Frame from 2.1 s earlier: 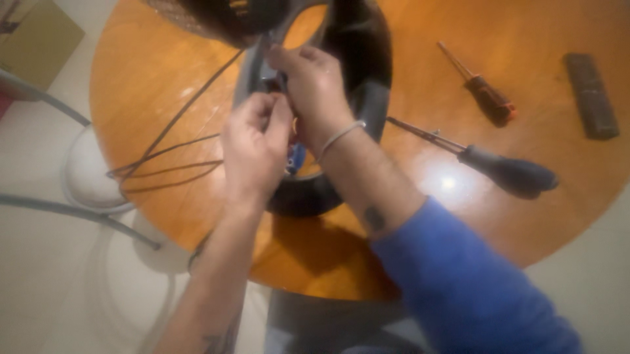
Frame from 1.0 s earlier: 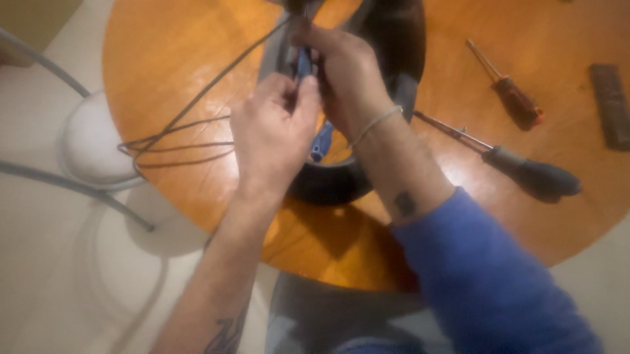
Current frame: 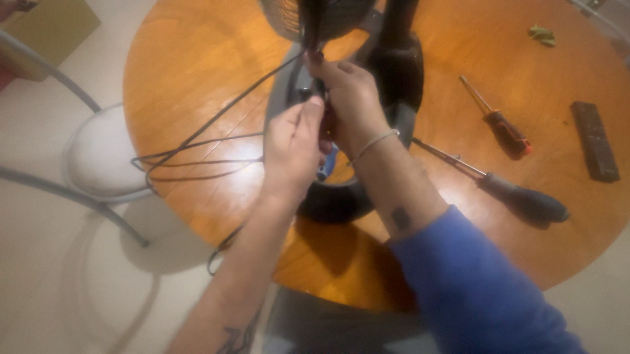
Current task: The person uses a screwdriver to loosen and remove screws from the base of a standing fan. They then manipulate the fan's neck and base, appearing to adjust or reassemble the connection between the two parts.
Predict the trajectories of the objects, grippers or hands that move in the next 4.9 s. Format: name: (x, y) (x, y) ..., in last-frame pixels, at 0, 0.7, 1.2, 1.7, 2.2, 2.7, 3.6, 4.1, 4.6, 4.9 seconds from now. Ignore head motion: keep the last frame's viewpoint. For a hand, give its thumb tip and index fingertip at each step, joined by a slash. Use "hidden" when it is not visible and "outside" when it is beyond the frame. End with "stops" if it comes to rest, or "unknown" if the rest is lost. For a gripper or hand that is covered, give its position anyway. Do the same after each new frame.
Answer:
small blue-handled screwdriver: (318, 90) (314, 92) (309, 94) (314, 91) (308, 91) (309, 99) (307, 92) (311, 94) (315, 93) (305, 93)
left hand: (315, 97)/(328, 124) (313, 95)/(326, 128) (313, 97)/(315, 120) (305, 90)/(327, 121) (295, 91)/(316, 123) (318, 100)/(314, 120) (295, 90)/(317, 122) (312, 95)/(317, 116) (324, 98)/(318, 119) (296, 94)/(312, 124)
right hand: (315, 56)/(310, 74) (311, 62)/(307, 75) (316, 62)/(311, 76) (314, 66)/(305, 82) (304, 61)/(301, 84) (304, 62)/(302, 81) (309, 63)/(303, 86) (310, 65)/(303, 83) (317, 61)/(304, 78) (310, 67)/(306, 87)

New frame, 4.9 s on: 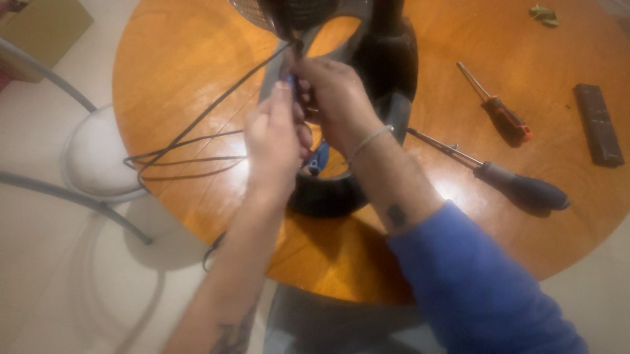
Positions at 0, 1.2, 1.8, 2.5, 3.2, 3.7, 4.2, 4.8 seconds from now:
left hand: (282, 84)/(300, 115) (302, 88)/(304, 102) (300, 86)/(303, 106) (300, 91)/(296, 99) (300, 89)/(306, 99) (300, 90)/(302, 98) (281, 84)/(307, 105) (304, 84)/(313, 105)
right hand: (296, 55)/(293, 76) (297, 50)/(294, 71) (295, 58)/(289, 67) (299, 60)/(292, 74) (296, 55)/(297, 76) (305, 57)/(298, 69) (305, 55)/(297, 74) (314, 58)/(300, 72)

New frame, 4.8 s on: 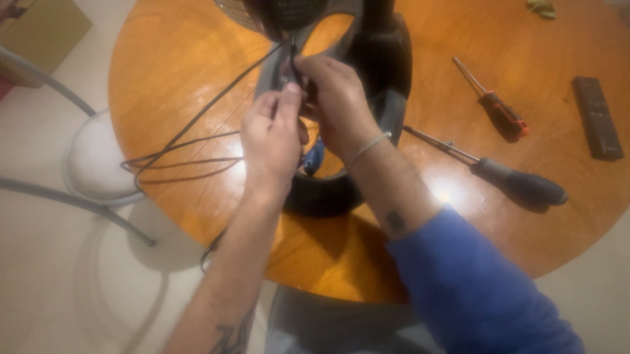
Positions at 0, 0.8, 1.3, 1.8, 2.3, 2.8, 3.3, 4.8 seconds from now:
small blue-handled screwdriver: (293, 79) (297, 80) (293, 78) (291, 80) (291, 82) (285, 88) (292, 84) (280, 90)
left hand: (295, 85)/(305, 106) (299, 85)/(306, 108) (292, 83)/(305, 104) (300, 86)/(303, 106) (286, 81)/(299, 103) (273, 78)/(300, 99) (283, 78)/(302, 98) (290, 82)/(293, 102)
right hand: (305, 60)/(291, 74) (308, 57)/(292, 72) (305, 56)/(294, 73) (293, 51)/(290, 67) (290, 53)/(284, 71) (290, 55)/(289, 80) (289, 50)/(286, 75) (283, 52)/(278, 69)

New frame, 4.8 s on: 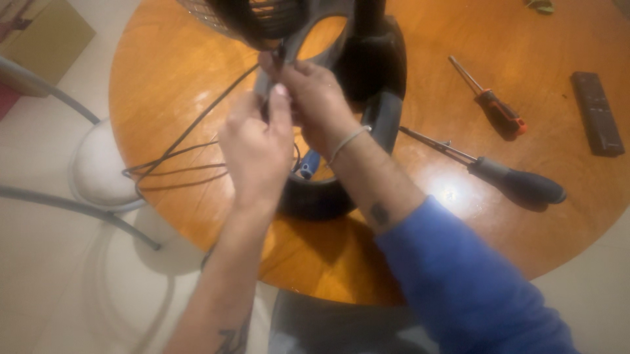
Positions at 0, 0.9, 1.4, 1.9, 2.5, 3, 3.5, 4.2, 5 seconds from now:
right hand: (272, 57)/(268, 74) (279, 61)/(279, 80) (278, 63)/(266, 77) stops

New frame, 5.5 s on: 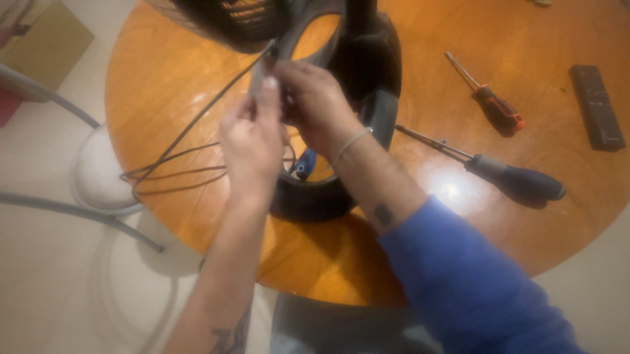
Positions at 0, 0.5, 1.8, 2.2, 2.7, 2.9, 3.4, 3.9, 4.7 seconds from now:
small blue-handled screwdriver: (272, 87) (269, 91) (271, 89) (268, 88) (268, 97) (263, 94) (265, 95) (274, 87) (279, 63)
left hand: (268, 79)/(280, 109) (253, 82)/(279, 113) (261, 79)/(277, 111) (271, 84)/(275, 98) (278, 85)/(272, 105) (270, 86)/(278, 98) (272, 87)/(280, 92) (288, 79)/(270, 86) (278, 43)/(270, 32)
right hand: (274, 58)/(266, 76) (272, 61)/(265, 79) (268, 56)/(264, 78) (268, 61)/(259, 78) (272, 60)/(263, 73) (272, 62)/(261, 77) (270, 67)/(260, 79) (283, 99)/(295, 117) (294, 35)/(282, 33)

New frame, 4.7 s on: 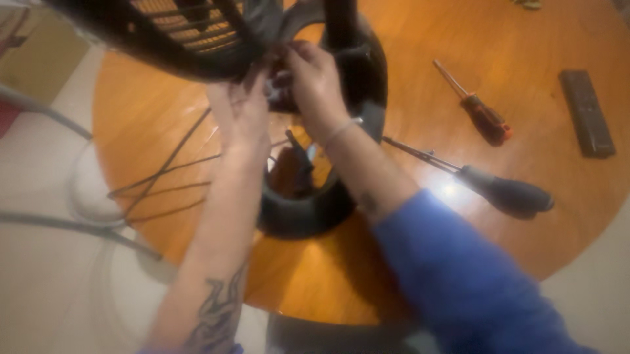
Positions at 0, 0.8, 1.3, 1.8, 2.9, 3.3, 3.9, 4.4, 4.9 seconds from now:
small blue-handled screwdriver: (269, 79) hidden hidden hidden hidden hidden (249, 97) (233, 77) (214, 113)
black electric fan: (300, 74) (299, 74) (295, 80) (293, 74) (303, 79) (299, 77) (294, 44) outside outside
left hand: (267, 59)/(259, 49) (255, 51)/(257, 50) (254, 48)/(253, 50) (251, 57)/(253, 55) (266, 52)/(238, 44) (263, 54)/(219, 42) (273, 67)/(241, 55) (267, 56)/(241, 59) (244, 73)/(210, 79)
right hand: (284, 50)/(272, 49) (277, 26)/(263, 37) (273, 29)/(255, 32) (269, 30)/(261, 26) (268, 35)/(265, 29) (269, 37)/(266, 24) (281, 57)/(283, 55) unknown

